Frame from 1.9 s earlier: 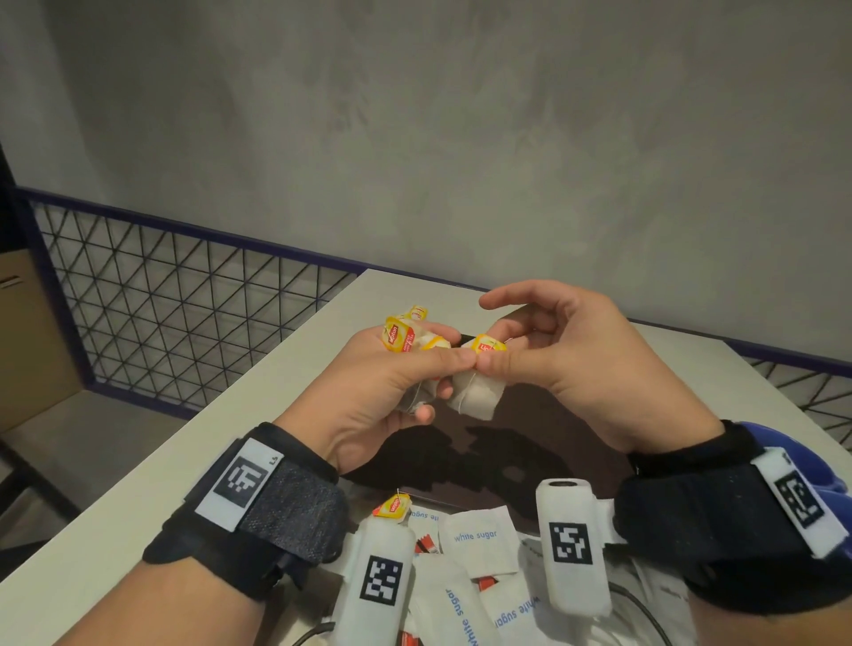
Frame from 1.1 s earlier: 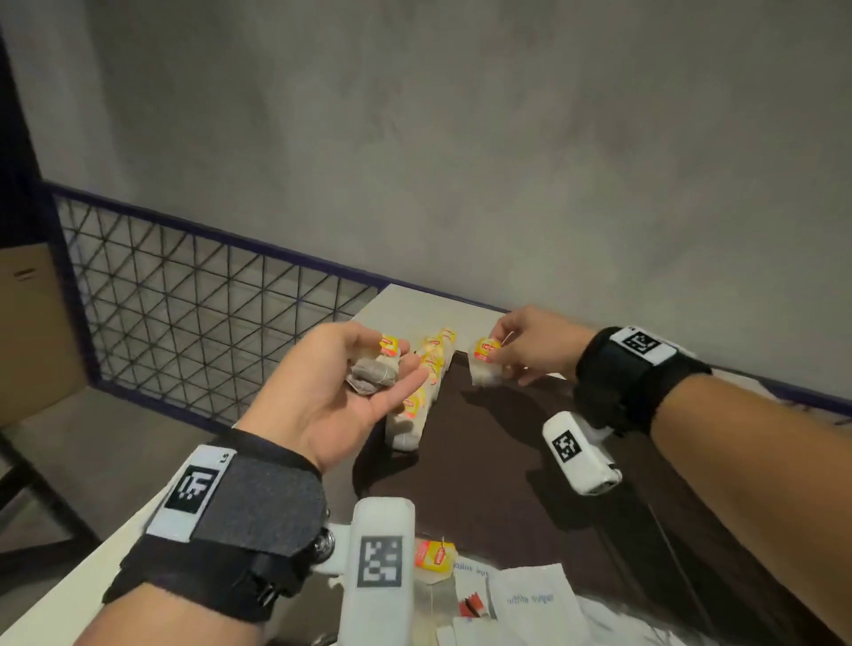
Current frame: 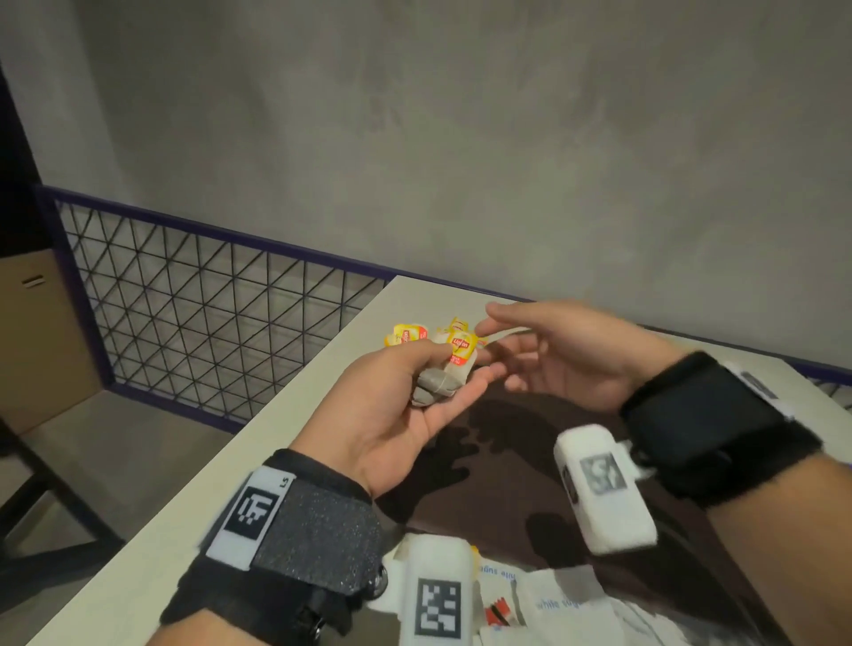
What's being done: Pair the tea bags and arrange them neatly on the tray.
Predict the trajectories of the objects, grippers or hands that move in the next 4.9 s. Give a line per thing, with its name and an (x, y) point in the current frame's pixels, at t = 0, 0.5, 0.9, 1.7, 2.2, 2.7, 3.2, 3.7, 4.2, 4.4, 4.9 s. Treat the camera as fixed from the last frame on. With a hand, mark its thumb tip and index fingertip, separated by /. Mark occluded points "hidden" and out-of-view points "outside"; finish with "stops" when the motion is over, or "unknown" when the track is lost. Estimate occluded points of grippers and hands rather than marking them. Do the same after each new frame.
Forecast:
tea bag with yellow tag: (457, 361) (524, 384) (526, 391) (481, 356) (478, 351) hidden hidden hidden hidden hidden hidden
tea bag with yellow tag: hidden (547, 392) (519, 414) (344, 377) (367, 322) (370, 351) (471, 347) (461, 359) (473, 361) (473, 361) hidden
tea bag with yellow tag: hidden hidden hidden (351, 331) (357, 341) (365, 354) (386, 375) (426, 353) (442, 359) (442, 353) (462, 358)
left hand: (460, 351)/(472, 349) (513, 377)/(518, 369) (492, 358)/(506, 364) (400, 349)/(404, 337) (424, 345)/(426, 339) (440, 352)/(428, 347) (383, 355)/(390, 324) (432, 351)/(440, 342) (446, 356)/(448, 347) (449, 351)/(445, 340) (450, 347)/(461, 344)
right hand: (481, 314)/(476, 332) (544, 375)/(541, 372) (552, 381)/(552, 379) (488, 357)/(490, 348) (487, 360)/(487, 323) (463, 289)/(445, 306) (493, 349)/(489, 344) (483, 366)/(480, 349) (493, 352)/(496, 328) (487, 310)/(489, 310) (470, 351)/(469, 349)

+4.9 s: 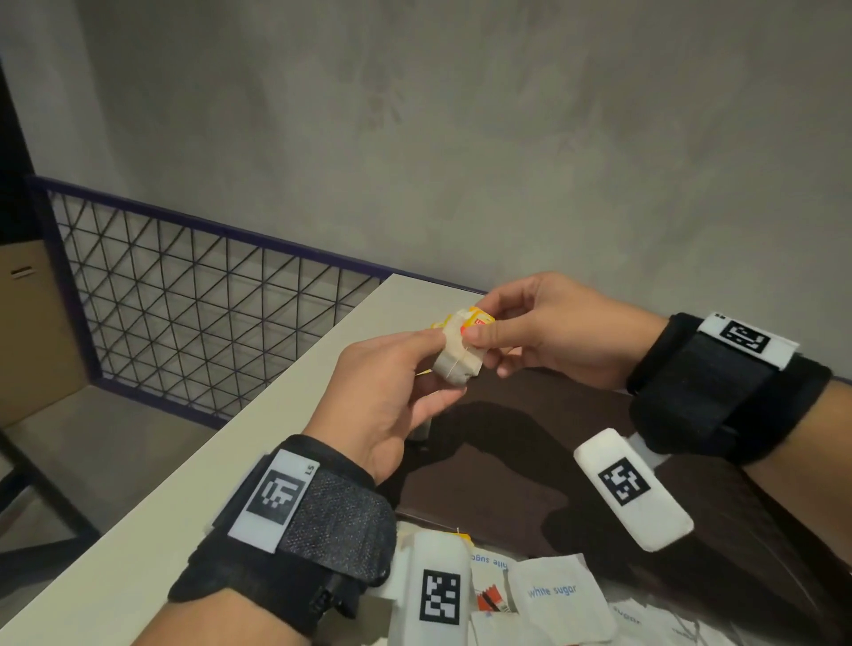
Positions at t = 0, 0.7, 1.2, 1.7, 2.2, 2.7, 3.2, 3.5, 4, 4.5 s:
tea bag with yellow tag: (459, 348) (474, 364) (471, 361) (467, 357) (473, 362) stops
tea bag with yellow tag: (439, 543) (439, 543) (439, 543) (439, 543) (439, 543) (414, 530) (430, 534) (456, 587) outside outside
left hand: (447, 337)/(458, 334) (415, 327)/(418, 328) (416, 328)/(421, 329) (419, 329)/(420, 333) (378, 254)/(382, 260) outside/(307, 618) outside outside (256, 569)/(296, 545) outside
right hand: (467, 341)/(466, 340) (476, 369)/(474, 354) (467, 354)/(477, 326) (471, 388)/(482, 358) (460, 511)/(457, 504) (439, 552)/(468, 522) (439, 540)/(441, 533) (468, 587)/(470, 587) outside unknown

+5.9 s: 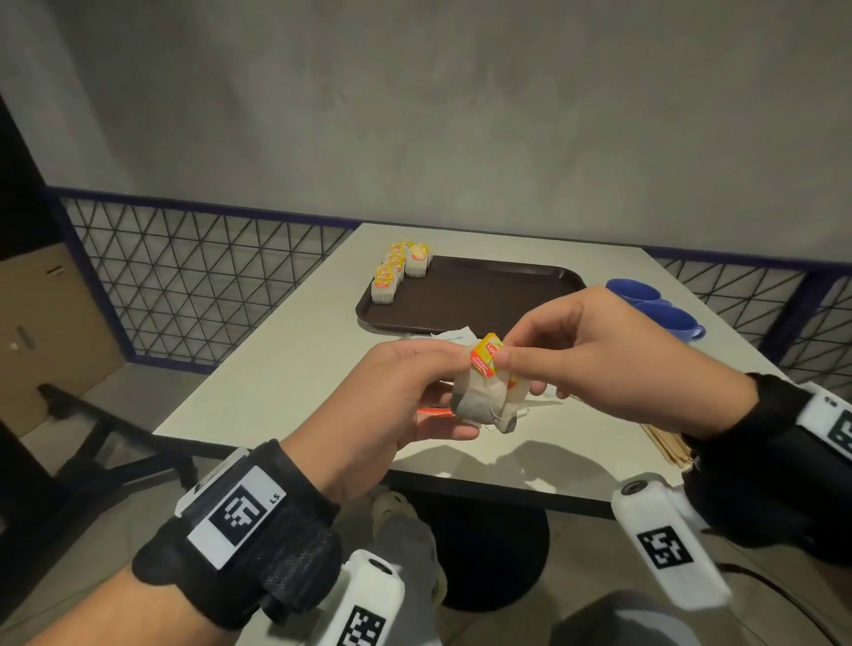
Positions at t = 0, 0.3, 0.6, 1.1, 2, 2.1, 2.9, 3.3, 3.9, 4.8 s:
tea bag with yellow tag: (511, 402) (501, 398) (479, 400) (459, 418) (497, 447) (503, 443) (506, 425) (506, 420) (512, 415) (510, 384)
tea bag with yellow tag: (479, 384) (467, 378) (417, 318) (432, 327) (454, 425) (455, 426) (468, 394) (474, 390) (478, 396) (482, 408)
left hand: (467, 357)/(491, 373) (462, 345)/(481, 358) (401, 298)/(419, 299) (416, 304)/(441, 303) (459, 378)/(476, 418) (458, 369)/(476, 421) (464, 413)/(450, 385) (466, 398)/(472, 401) (471, 391)/(475, 403) (473, 399)/(477, 399)
right hand: (491, 356)/(491, 366) (488, 347)/(488, 361) (493, 357)/(485, 373) (473, 387)/(463, 398) (480, 390)/(480, 400) (477, 390)/(474, 404) (488, 377)/(492, 385) (488, 364)/(497, 380) (495, 372)/(505, 388) (515, 377)/(491, 361)

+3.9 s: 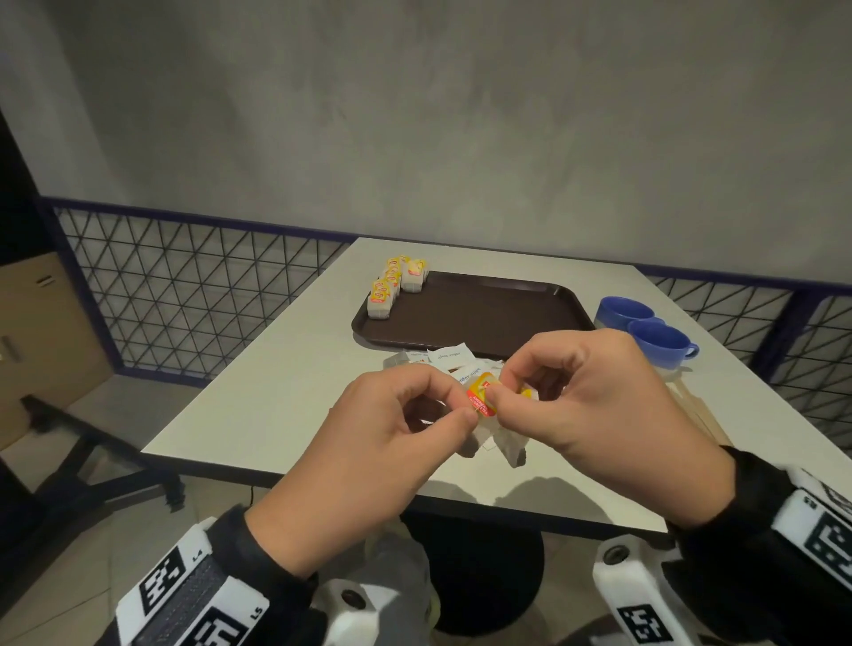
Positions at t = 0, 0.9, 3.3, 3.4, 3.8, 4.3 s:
tea bag with yellow tag: (513, 437) (510, 405) hidden hidden hidden hidden
tea bag with yellow tag: (477, 416) (483, 427) hidden (413, 282) stops
tea bag with yellow tag: hidden hidden (425, 420) (425, 420) (416, 409) (408, 388)
tea bag with yellow tag: hidden hidden (419, 385) (419, 385) (398, 382) (394, 377)
right hand: (495, 393)/(504, 408) (515, 398)/(491, 381) unknown

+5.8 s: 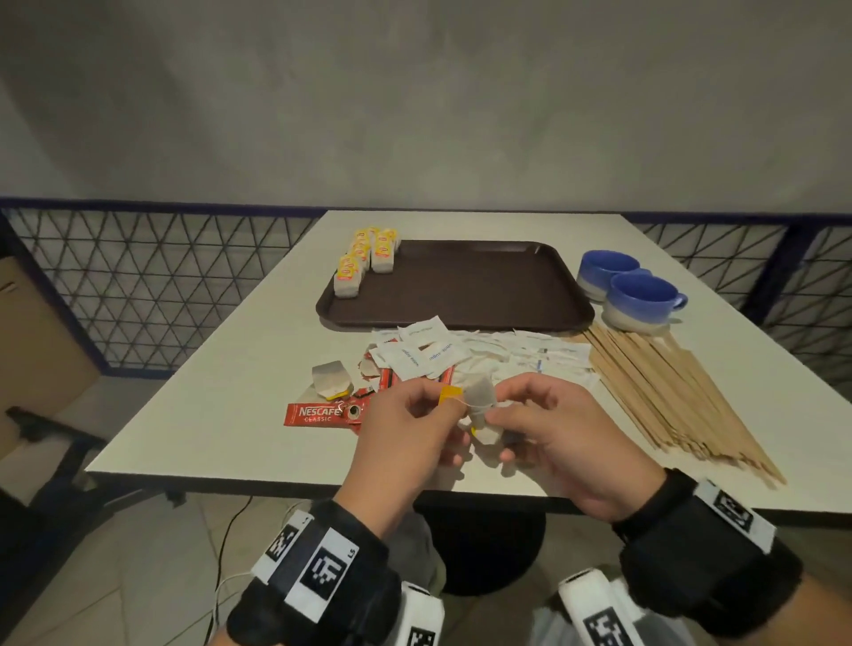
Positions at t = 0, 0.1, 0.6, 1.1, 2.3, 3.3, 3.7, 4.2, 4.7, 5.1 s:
tea bag with yellow tag: (473, 397) (477, 396) (470, 406) (465, 413) (484, 426) (479, 435) stops
tea bag with yellow tag: (487, 426) (493, 427) (514, 409) (526, 411) (514, 424) (547, 390) (495, 397) (479, 405) (467, 405) (466, 414)
left hand: (461, 400)/(466, 406) (464, 398)/(472, 405) (470, 392)/(484, 407) (452, 401)/(454, 391) (473, 404)/(483, 419) (456, 387)/(449, 371) (487, 367)/(506, 376) (474, 377)/(497, 397) (490, 390)/(495, 393) (487, 394)/(489, 401)
right hand: (487, 416)/(488, 405) (494, 414)/(497, 403) (496, 410)/(480, 404) (519, 408)/(517, 387) (514, 409)/(518, 392) (547, 373)/(556, 363) (511, 402)/(503, 359) (513, 405)/(496, 384) (538, 412)/(520, 389) (549, 410)/(541, 402)

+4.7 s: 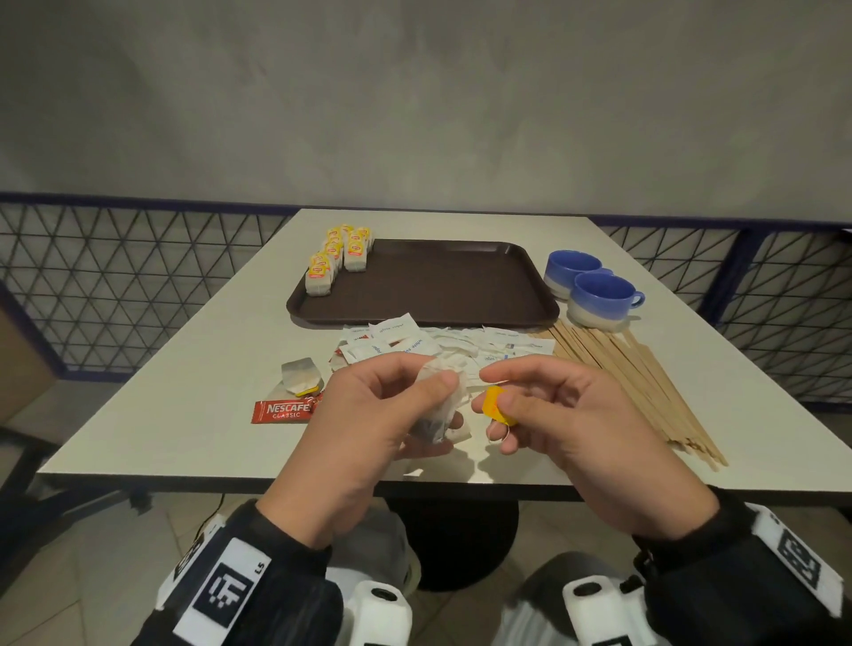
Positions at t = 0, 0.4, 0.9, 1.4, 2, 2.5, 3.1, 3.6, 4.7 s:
tea bag with yellow tag: (437, 400) (436, 409) (396, 351) (421, 377) (414, 361) (407, 357) (418, 439) (417, 434) (415, 413)
left hand: (453, 380)/(458, 383) (450, 384)/(451, 390) (379, 329)/(394, 324) (411, 343)/(411, 353) (396, 339)/(410, 354) (381, 329)/(404, 336) (430, 401)/(437, 423) (422, 406)/(424, 417) (431, 424)/(411, 412)
right hand: (500, 401)/(483, 380) (510, 399)/(503, 392) (538, 383)/(530, 378) (542, 380)/(533, 378) (527, 394)/(525, 373) (483, 417)/(462, 384) (463, 402)/(460, 401) (457, 395)/(441, 400) (433, 401)/(434, 402)

